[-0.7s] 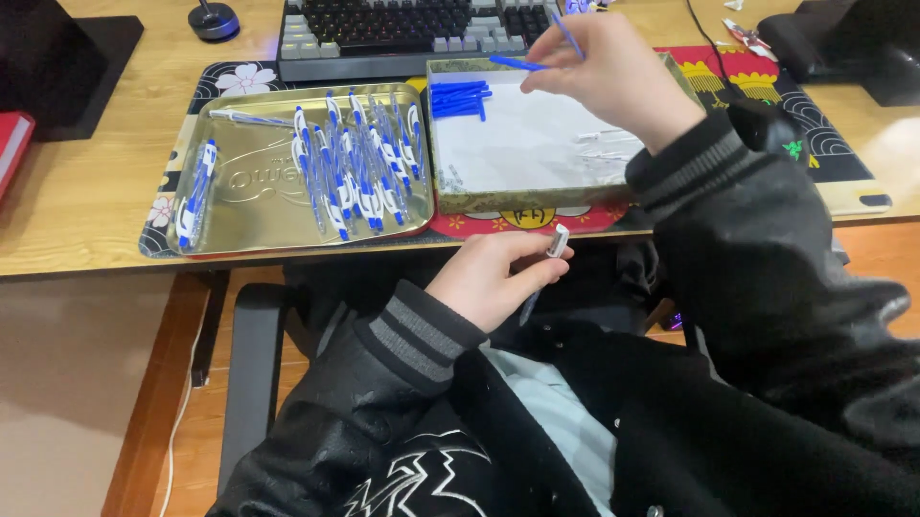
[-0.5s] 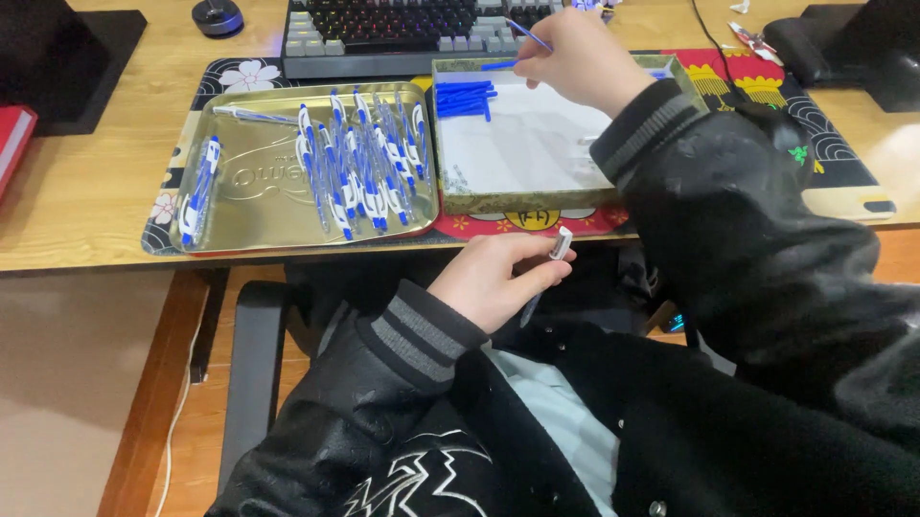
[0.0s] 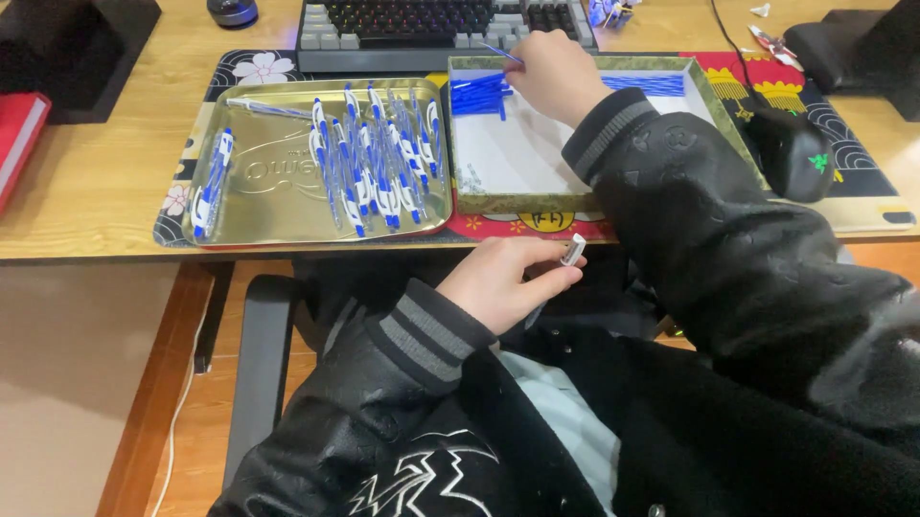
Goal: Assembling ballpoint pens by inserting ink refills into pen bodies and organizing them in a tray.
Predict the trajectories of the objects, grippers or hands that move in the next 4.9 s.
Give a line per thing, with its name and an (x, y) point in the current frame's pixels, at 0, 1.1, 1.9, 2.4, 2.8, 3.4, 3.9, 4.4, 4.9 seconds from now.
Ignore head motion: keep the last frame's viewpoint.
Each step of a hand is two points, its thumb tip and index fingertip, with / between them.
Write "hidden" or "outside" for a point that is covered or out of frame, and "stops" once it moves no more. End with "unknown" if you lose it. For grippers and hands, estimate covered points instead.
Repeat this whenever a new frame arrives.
clear pen barrel with white clip: (556, 280) (561, 228) (577, 93) (654, 82) hidden hidden hidden hidden hidden
blue ink refill: (506, 56) (586, 99) (676, 31) (684, 44) (673, 112) (634, 94) (518, 136) (495, 145) (550, 81)
blue ink refill: hidden (558, 225) (558, 164) (558, 142) (557, 142) (572, 151) (625, 215) (612, 213) (504, 135)
left hand: (578, 272)/(584, 260) (507, 187)/(510, 178) (545, 214)/(558, 213) (543, 214)/(554, 209) (546, 213)/(554, 212) (551, 221)/(561, 218) (592, 283)/(593, 290) (584, 274)/(585, 281) (525, 203)/(537, 198)
right hand: (507, 71)/(509, 74) (535, 112)/(539, 160) (589, 51)/(577, 56) (647, 72)/(649, 65) (660, 136)/(662, 143) (586, 120)/(598, 163) (499, 159)/(504, 171) (481, 173)/(481, 181) (499, 115)/(486, 122)

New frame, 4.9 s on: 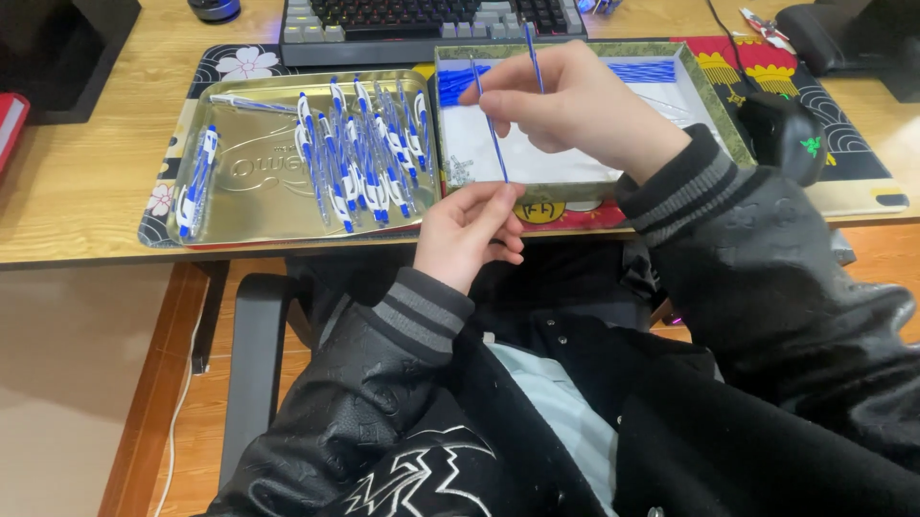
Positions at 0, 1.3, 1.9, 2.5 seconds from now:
blue ink refill: (535, 65) (624, 76) hidden hidden
blue ink refill: (490, 122) (627, 70) hidden hidden
left hand: (514, 191)/(526, 186) (553, 283)/(560, 285) stops
right hand: (484, 101)/(472, 108) (642, 94)/(651, 97) (643, 91)/(655, 93) (641, 102)/(647, 101)

